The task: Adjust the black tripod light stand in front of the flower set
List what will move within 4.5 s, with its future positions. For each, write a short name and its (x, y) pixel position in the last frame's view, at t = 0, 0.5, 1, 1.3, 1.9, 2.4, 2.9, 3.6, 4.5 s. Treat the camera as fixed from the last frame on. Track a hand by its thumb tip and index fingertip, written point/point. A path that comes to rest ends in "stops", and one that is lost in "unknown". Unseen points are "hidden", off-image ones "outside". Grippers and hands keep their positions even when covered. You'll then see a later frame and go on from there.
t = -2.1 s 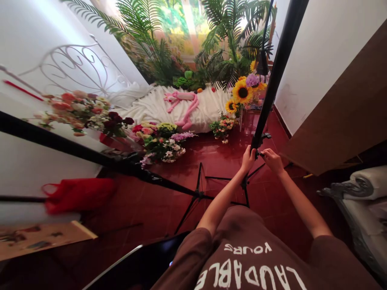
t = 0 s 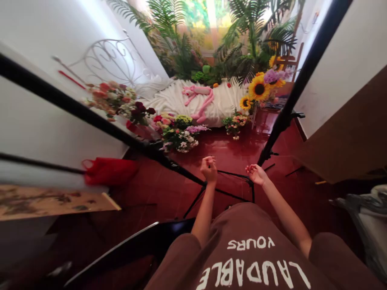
black tripod light stand: (148, 151) (146, 149) (142, 147) (141, 148) (122, 140) (107, 133) (107, 135) (122, 130) (122, 134)
left hand: (209, 159)/(213, 159) (152, 162)/(158, 158) (154, 160)/(163, 158) (153, 161)/(162, 161) (129, 150)/(141, 150) (111, 144)/(130, 141) (114, 146)/(132, 142) (182, 177)/(183, 174) (268, 147)/(270, 146)
right hand: (251, 167)/(251, 166) (194, 169)/(193, 171) (165, 166)/(178, 169) (167, 173)/(175, 168) (173, 171)/(175, 169) (165, 166)/(172, 175) (168, 168)/(174, 171) (219, 166)/(219, 166) (275, 150)/(277, 158)

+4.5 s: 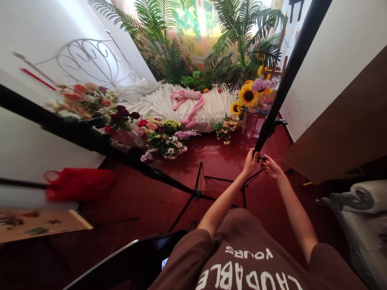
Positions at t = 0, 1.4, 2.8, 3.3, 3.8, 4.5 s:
black tripod light stand: (268, 127) (267, 131) (263, 137) (261, 146) stops
black tripod light stand: (100, 143) (100, 143) (100, 143) (100, 143) (100, 143) (93, 139)
left hand: (258, 152)/(259, 151) (257, 157)/(256, 152) (257, 157)/(257, 152) (166, 157)/(173, 154) (126, 168)/(141, 164) (125, 168)/(142, 166)
right hand: (264, 155)/(267, 162) (253, 142)/(259, 141) (264, 158)/(263, 155) (244, 172)/(244, 171) (202, 176)/(199, 177) (148, 176)/(161, 177)

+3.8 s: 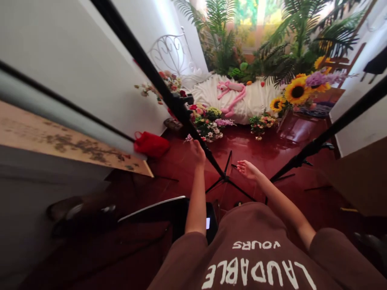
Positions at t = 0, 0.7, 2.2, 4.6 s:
black tripod light stand: (180, 110) (181, 112) (189, 126) (195, 135)
left hand: (193, 139)/(200, 139) (193, 139)/(201, 140) (196, 145)/(201, 141) (304, 154)/(305, 155)
right hand: (241, 163)/(239, 162) (203, 150)/(211, 154) (197, 147)/(201, 135) (308, 159)/(303, 165)

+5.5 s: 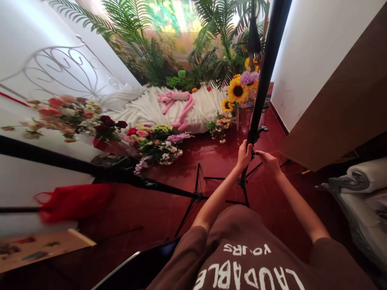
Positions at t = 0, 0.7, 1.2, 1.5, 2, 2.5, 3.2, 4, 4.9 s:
black tripod light stand: (255, 126) (257, 122) (257, 123) (236, 152) stops
black tripod light stand: (118, 176) (118, 176) (118, 176) (118, 176) (118, 176) (110, 170) (105, 168) (102, 166) (72, 155)
left hand: (251, 142)/(253, 145) (252, 133)/(256, 136) (253, 137)/(256, 139) (236, 154)/(237, 154) (132, 187)/(148, 184) (121, 185)/(136, 178) unknown
right hand: (259, 157)/(257, 152) (258, 151)/(256, 149) (257, 154)/(259, 152) (250, 168)/(253, 167) (231, 175)/(230, 173) (202, 185)/(201, 184) (141, 186)/(152, 188) (147, 192)/(149, 188) (137, 185)/(150, 192)

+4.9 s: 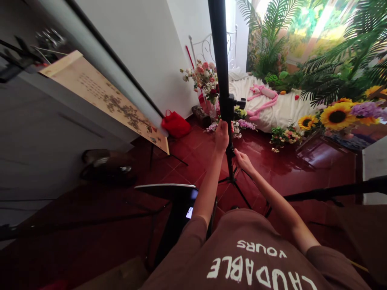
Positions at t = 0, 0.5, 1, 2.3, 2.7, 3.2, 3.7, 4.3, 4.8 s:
black tripod light stand: (342, 190) (342, 190) (342, 190) (342, 190) outside outside outside outside outside
left hand: (224, 122)/(231, 126) (224, 126)/(232, 129) (226, 129)/(232, 132) (316, 195)/(316, 189) (346, 190)/(345, 193) (348, 191)/(342, 195) (349, 191)/(343, 195) (349, 192)/(343, 195) (338, 192)/(336, 191)

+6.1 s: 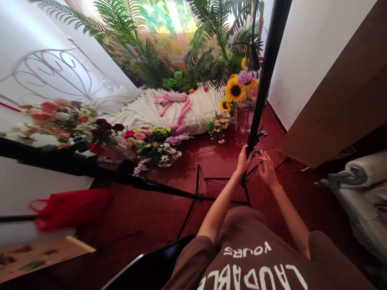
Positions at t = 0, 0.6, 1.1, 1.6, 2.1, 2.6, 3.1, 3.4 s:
black tripod light stand: (255, 129) (255, 128) (254, 130) (254, 130) (253, 140) stops
black tripod light stand: (82, 164) (82, 164) (82, 164) (82, 164) (82, 164) (82, 164) (84, 157) (90, 156)
left hand: (254, 151)/(251, 146) (254, 151)/(251, 146) (254, 151)/(250, 146) (253, 152)/(250, 146) (141, 184)/(147, 181) (110, 189)/(125, 177) (108, 186)/(132, 178) (107, 185)/(132, 177)
right hand: (259, 165)/(256, 159) (259, 153)/(260, 148) (258, 148)/(261, 145) (258, 149)/(257, 149) (247, 169)/(246, 169) (214, 178)/(212, 178) (147, 184)/(154, 192) (144, 185)/(159, 189)

